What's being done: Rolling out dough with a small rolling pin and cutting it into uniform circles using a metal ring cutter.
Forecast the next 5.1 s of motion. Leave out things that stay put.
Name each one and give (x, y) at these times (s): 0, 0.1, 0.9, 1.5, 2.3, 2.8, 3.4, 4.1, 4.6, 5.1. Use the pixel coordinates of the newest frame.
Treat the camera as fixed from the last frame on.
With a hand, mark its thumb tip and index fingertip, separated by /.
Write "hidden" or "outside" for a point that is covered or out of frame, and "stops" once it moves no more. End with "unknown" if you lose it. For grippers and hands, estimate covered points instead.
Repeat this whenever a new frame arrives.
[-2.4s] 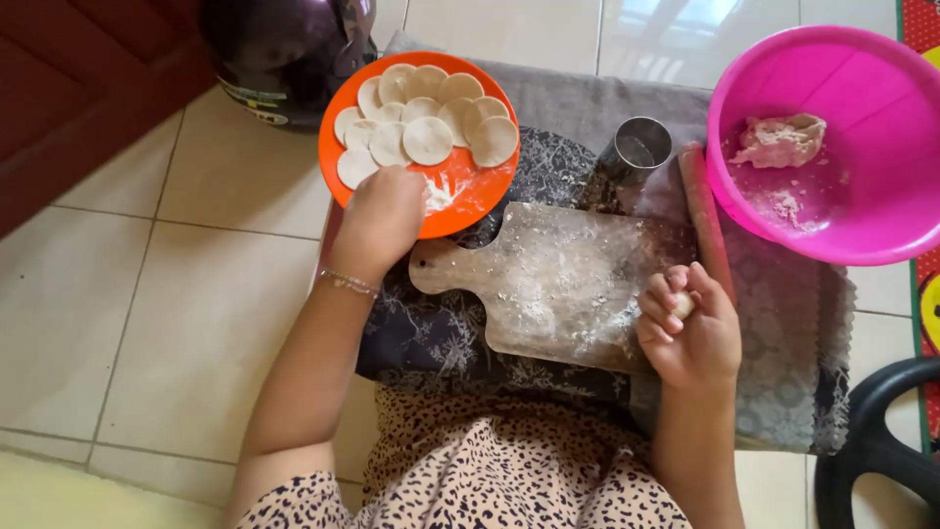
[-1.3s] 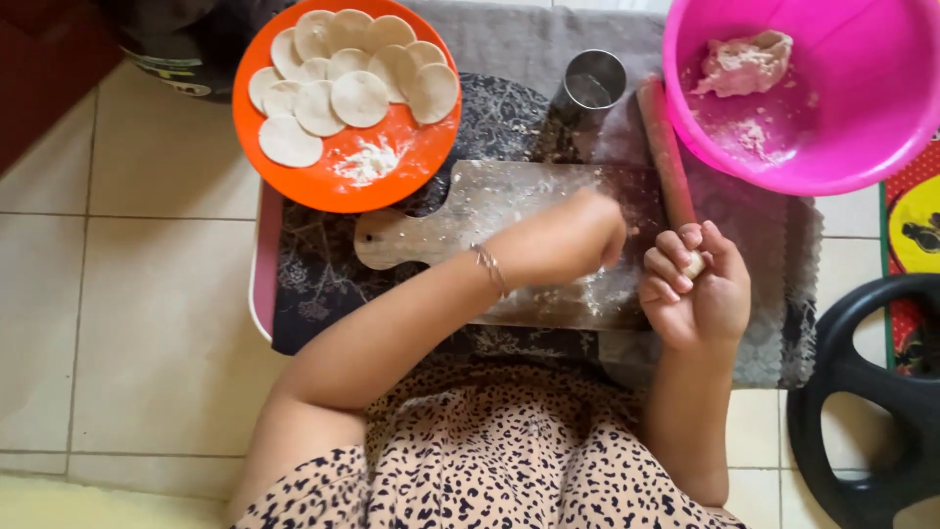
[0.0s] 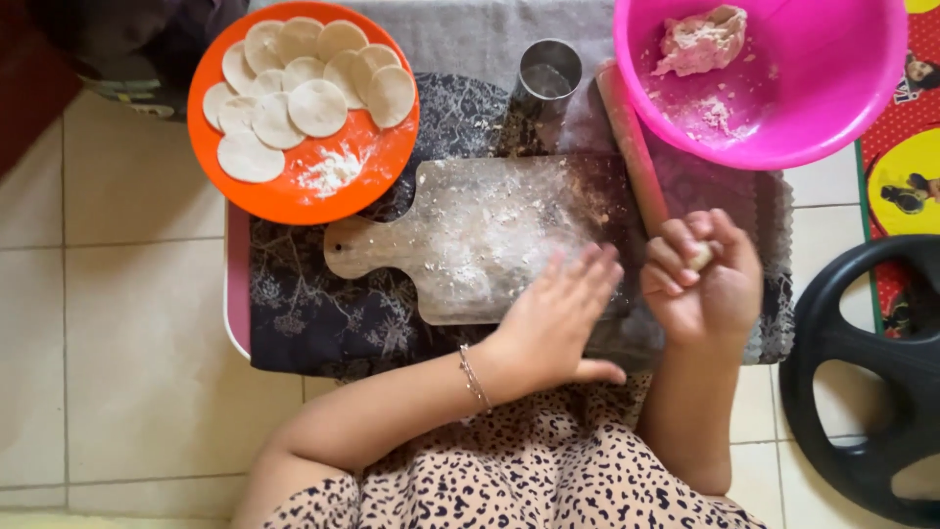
small piece of dough: (699, 256) (718, 259) (706, 261) (710, 265) (590, 232) (535, 238) (533, 263) (544, 270) (532, 252) (524, 253)
left hand: (621, 386)/(617, 266) (601, 378)/(598, 265) (570, 279)/(495, 186) (532, 312)/(488, 211) (545, 368)/(531, 260) (545, 252)/(539, 226) (538, 283)/(535, 250) (534, 263)/(530, 247) (543, 278)/(518, 225) (540, 271)/(526, 237)
right hand: (725, 212)/(708, 231) (741, 223)/(734, 238) (728, 224)/(722, 240) (732, 229)/(725, 244) (562, 259)/(565, 215) (531, 240)/(528, 221) (548, 266)/(540, 249) (581, 271)/(542, 227) (546, 251)/(537, 258) (529, 267)/(528, 255)

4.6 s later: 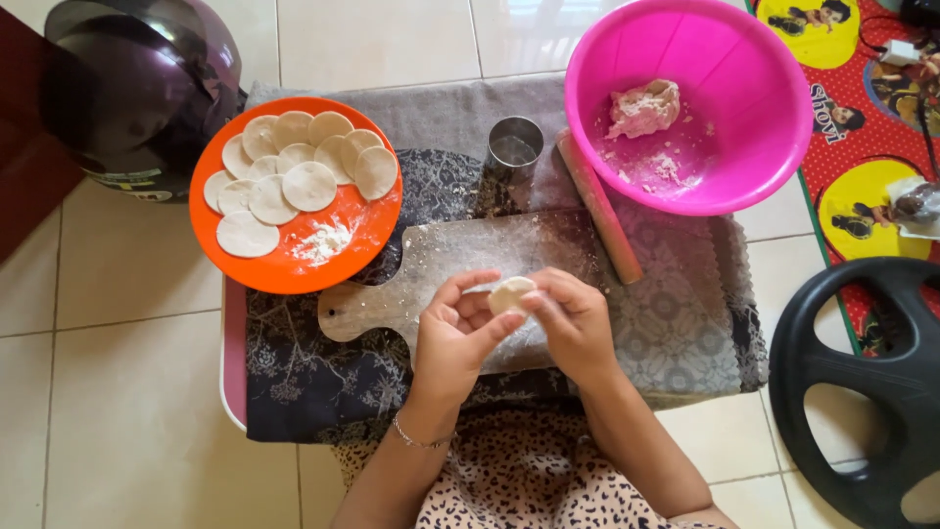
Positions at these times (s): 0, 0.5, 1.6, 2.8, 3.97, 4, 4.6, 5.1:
small piece of dough: (511, 295) (504, 297) (519, 301) (524, 323) (523, 293) (522, 293) (513, 285) (498, 303)
left hand: (522, 318)/(496, 272) (519, 312)/(504, 283) (507, 316)/(495, 291) (530, 327)/(514, 295) (520, 311)/(496, 281) (520, 310)/(496, 283) (514, 313)/(489, 281) (513, 320)/(502, 303)
right hand: (523, 294)/(516, 301) (510, 310)/(507, 299) (527, 305)/(533, 303) (522, 304)/(526, 313) (530, 311)/(531, 299) (528, 316)/(527, 294) (517, 314)/(524, 283) (511, 324)/(515, 300)

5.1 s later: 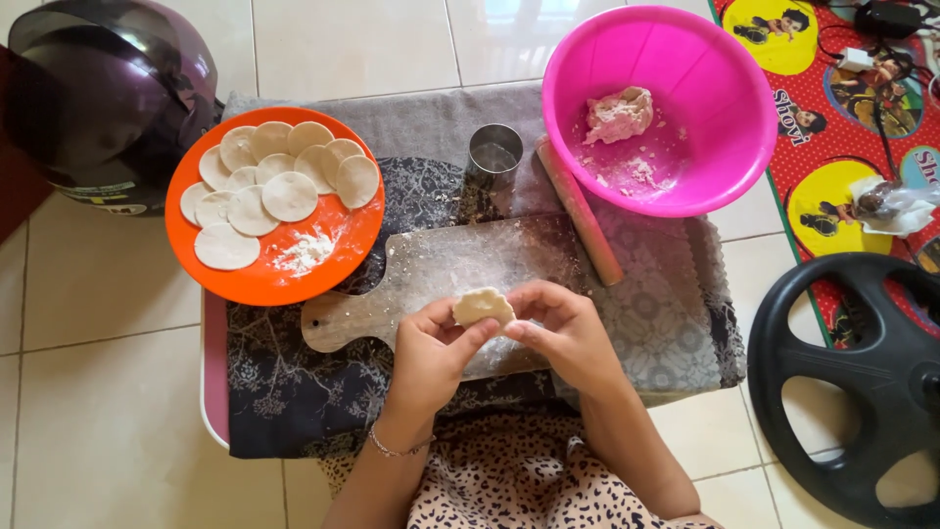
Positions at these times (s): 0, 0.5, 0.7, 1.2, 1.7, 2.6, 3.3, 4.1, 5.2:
small piece of dough: (482, 309) (486, 317) (491, 315) (494, 318) (502, 320) (505, 321) (510, 325) (485, 306) (487, 297)
left hand: (498, 324)/(486, 308) (485, 317)/(481, 312) (493, 321)/(488, 310) (505, 335)/(474, 309) (497, 329)/(489, 322) (498, 328)/(494, 308) (504, 334)/(475, 301) (471, 294)/(491, 298) (447, 285)/(436, 258)
right hand: (496, 328)/(499, 304) (491, 346)/(494, 322) (499, 336)/(511, 331) (503, 333)/(514, 328) (498, 338)/(507, 321) (502, 327)/(513, 325) (526, 301)/(525, 320) (479, 336)/(491, 292) (571, 263)/(587, 251)

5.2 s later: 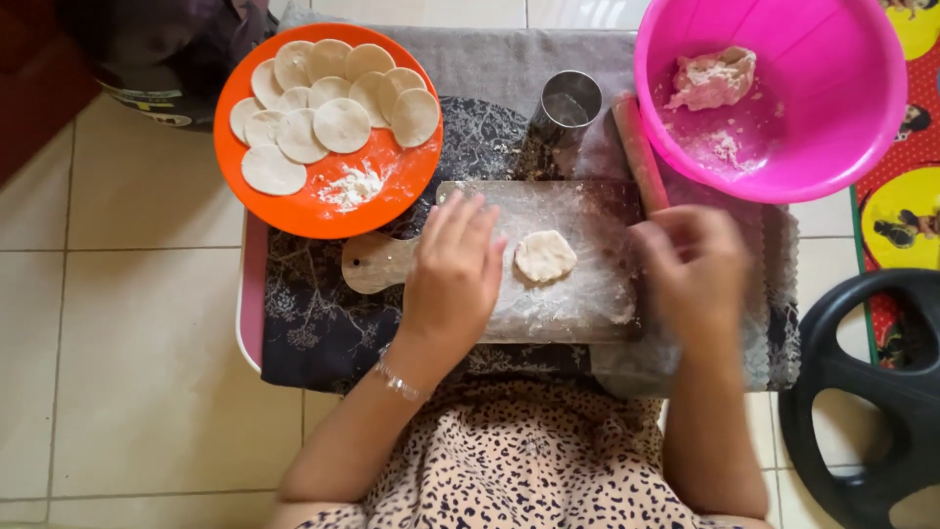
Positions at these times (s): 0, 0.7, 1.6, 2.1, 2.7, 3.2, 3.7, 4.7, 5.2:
small piece of dough: (545, 256) (557, 265) (516, 264) stops
small wooden rolling pin: (645, 170) (655, 187) (541, 246) (525, 264) (522, 264) (523, 268) (525, 275) (534, 300) (537, 283)
left hand: (504, 236)/(496, 206) (595, 312)/(565, 254) (458, 255)/(455, 198) (491, 224)/(456, 158) (488, 228)/(456, 164) (491, 236)/(454, 173) (500, 265)/(493, 211) (538, 323)/(525, 252) (493, 289)/(499, 219)
right hand: (636, 233)/(657, 223) (656, 223)/(673, 221) (569, 281)/(566, 237) (569, 239)/(569, 205) (568, 229)/(581, 178) (568, 232)/(589, 184) (562, 257)/(571, 205) (558, 320)/(557, 290) (585, 315)/(586, 274)

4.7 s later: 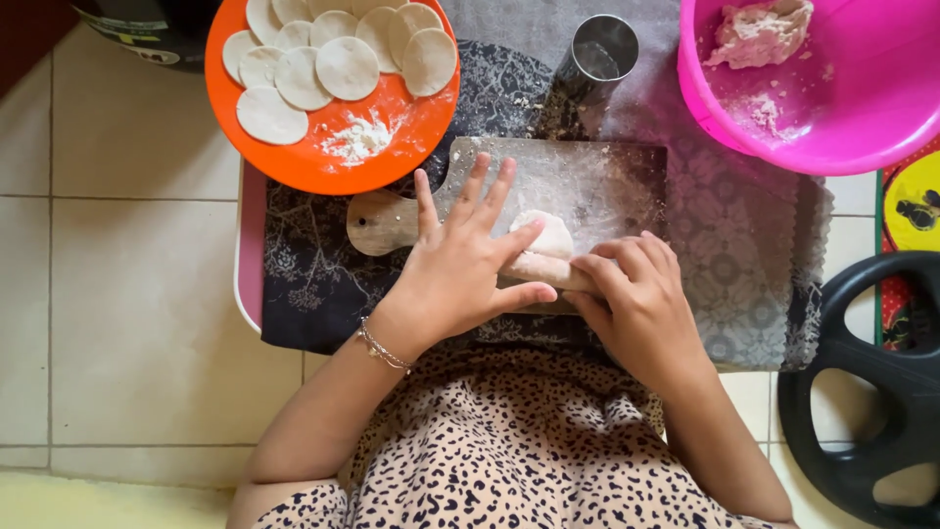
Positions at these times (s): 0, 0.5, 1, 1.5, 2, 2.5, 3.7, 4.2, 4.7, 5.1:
small piece of dough: (542, 240) (542, 240) (542, 240) (542, 240) (532, 250) (553, 213) (547, 201) stops
small wooden rolling pin: (552, 270) (561, 253) (541, 244) (541, 253) (545, 262) (546, 278) (550, 215) (549, 231) (544, 251) (551, 282)
left hand: (553, 295)/(541, 218) (513, 259)/(518, 181) (516, 191)/(492, 119) (526, 222)/(500, 145) (501, 280)/(491, 254) (494, 282)/(495, 263) (519, 233)/(510, 165) (519, 247)/(507, 179) (516, 298)/(509, 227) (496, 299)/(505, 264)
right hand: (574, 292)/(576, 261) (602, 288)/(609, 245) (557, 206)/(576, 158) (556, 227)/(579, 171) (554, 261)/(544, 235) (563, 214)/(566, 198) (587, 166)/(605, 111) (586, 184)/(611, 133) (578, 226)/(608, 169) (590, 297)/(601, 257)

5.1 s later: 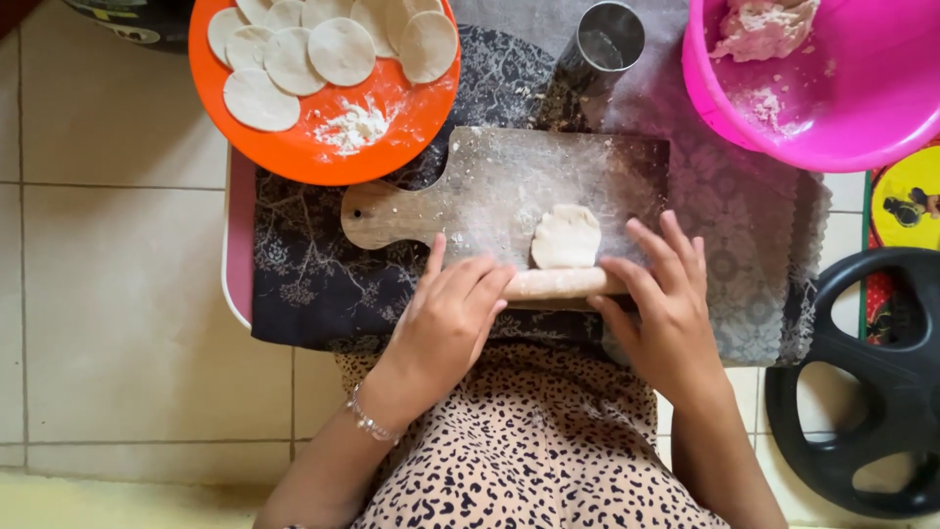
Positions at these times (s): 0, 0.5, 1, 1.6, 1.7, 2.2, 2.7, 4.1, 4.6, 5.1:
small piece of dough: (566, 240) (558, 257) (560, 243) (560, 243) (560, 243) (560, 243) (560, 243) (550, 238) stops
small wooden rolling pin: (555, 284) (562, 303) (571, 248) (559, 242) (559, 233) (553, 255) (555, 229) (567, 282) (562, 248) (563, 213)
left hand: (499, 302)/(510, 265) (486, 314)/(501, 281) (475, 261)/(484, 239) (516, 220)/(492, 160) (516, 213)/(484, 139) (516, 262)/(491, 189) (517, 215)/(488, 141) (512, 299)/(527, 268) (513, 263)/(518, 227) (533, 158)/(490, 82)
right hand: (594, 298)/(606, 259) (569, 263)/(572, 196) (681, 172)/(659, 140) (598, 172)/(602, 140) (601, 146)/(611, 123) (597, 198)/(611, 153) (599, 138)/(614, 107) (558, 223)/(572, 204) (594, 194)/(605, 163) (595, 141)/(606, 107)

